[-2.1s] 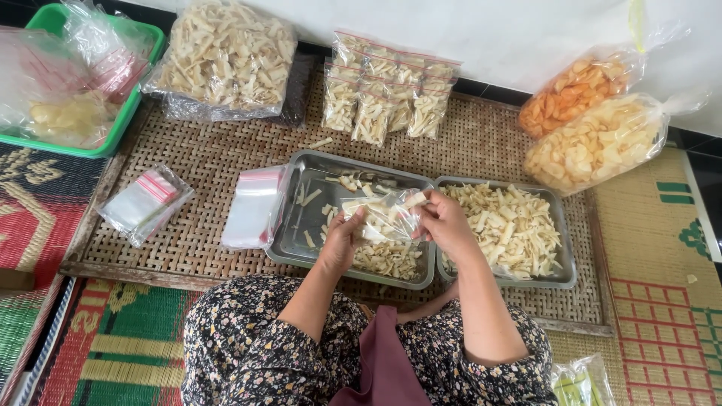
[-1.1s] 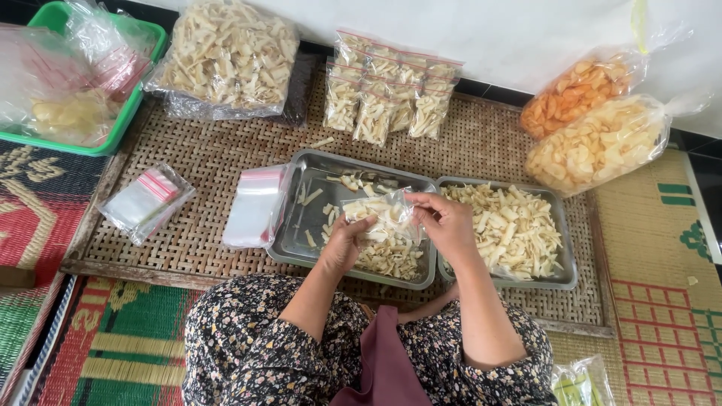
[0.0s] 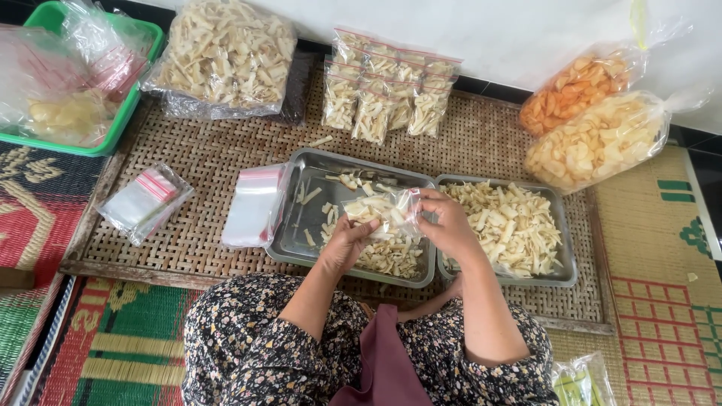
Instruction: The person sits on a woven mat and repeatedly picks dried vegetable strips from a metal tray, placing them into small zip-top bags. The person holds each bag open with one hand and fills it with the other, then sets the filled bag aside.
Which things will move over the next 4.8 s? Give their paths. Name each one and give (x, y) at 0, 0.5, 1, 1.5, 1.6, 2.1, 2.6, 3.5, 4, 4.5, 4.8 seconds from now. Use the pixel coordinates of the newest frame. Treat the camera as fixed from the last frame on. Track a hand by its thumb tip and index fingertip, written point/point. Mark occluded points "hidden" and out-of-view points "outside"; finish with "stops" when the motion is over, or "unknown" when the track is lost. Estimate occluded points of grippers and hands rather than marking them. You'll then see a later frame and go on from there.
clear zip-top bag partly filled with dried strips: (384, 212) (387, 221) (385, 213) (387, 213) (388, 214) (388, 221) (387, 220) (376, 203) (365, 197) stops
left hand: (378, 224)/(374, 206) (386, 228)/(384, 216) (379, 222)/(374, 211) (386, 226)/(381, 210) (386, 227)/(382, 211) (381, 225)/(376, 216) (385, 225)/(376, 223) (358, 208)/(358, 207) (347, 207)/(347, 206) (351, 208)/(350, 209) (359, 204)/(355, 207)
right hand: (415, 217)/(413, 216) (396, 224)/(402, 219) (424, 218)/(407, 216) (407, 217)/(406, 216) (407, 217)/(406, 217) (405, 219)/(408, 219) (401, 214)/(402, 213) (430, 200)/(424, 194) (377, 257)/(373, 247) (396, 228)/(395, 230) (440, 189)/(440, 185)

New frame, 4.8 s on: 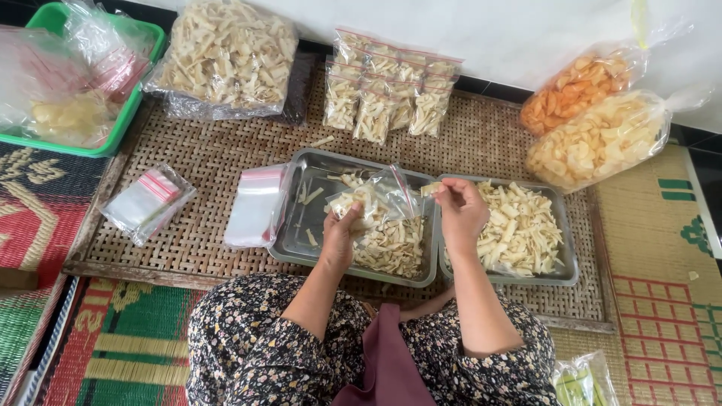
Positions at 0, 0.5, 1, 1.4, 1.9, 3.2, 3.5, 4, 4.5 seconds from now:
clear zip-top bag partly filled with dried strips: (371, 198) (375, 202) (376, 203) (375, 201) (377, 200) (371, 190) (372, 191) (376, 192) (390, 201)
pale dried vegetable strip: (430, 188) (403, 200) hidden hidden hidden hidden hidden hidden hidden
left hand: (361, 204)/(357, 206) (366, 205)/(361, 206) (367, 206)/(362, 208) (361, 204)/(362, 205) (370, 209)/(369, 203) (368, 212)/(356, 194) (365, 214)/(354, 200) (365, 208)/(357, 199) (378, 215)/(369, 202)
right hand: (442, 187)/(442, 184) (413, 196)/(414, 191) (407, 203)/(405, 198) (400, 207)/(403, 202) (409, 200)/(407, 201) (402, 248)/(396, 245) (402, 241)/(396, 240) (438, 196)/(433, 187) (429, 195)/(434, 183)

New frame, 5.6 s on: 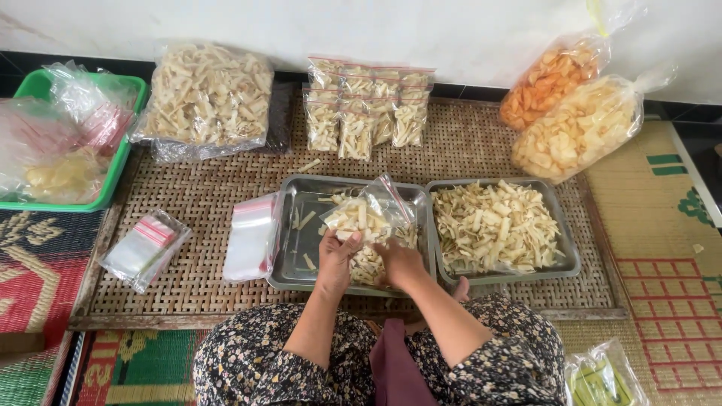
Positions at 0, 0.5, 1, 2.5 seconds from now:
clear zip-top bag partly filled with dried strips: (368, 211) (366, 210) (365, 213) (373, 226)
left hand: (359, 233)/(345, 221) (356, 229)/(348, 216) (354, 232)/(350, 222) (364, 239)/(361, 230)
right hand: (379, 281)/(375, 248) (394, 253)/(390, 252) (411, 214)/(414, 211) (410, 227)/(403, 214)

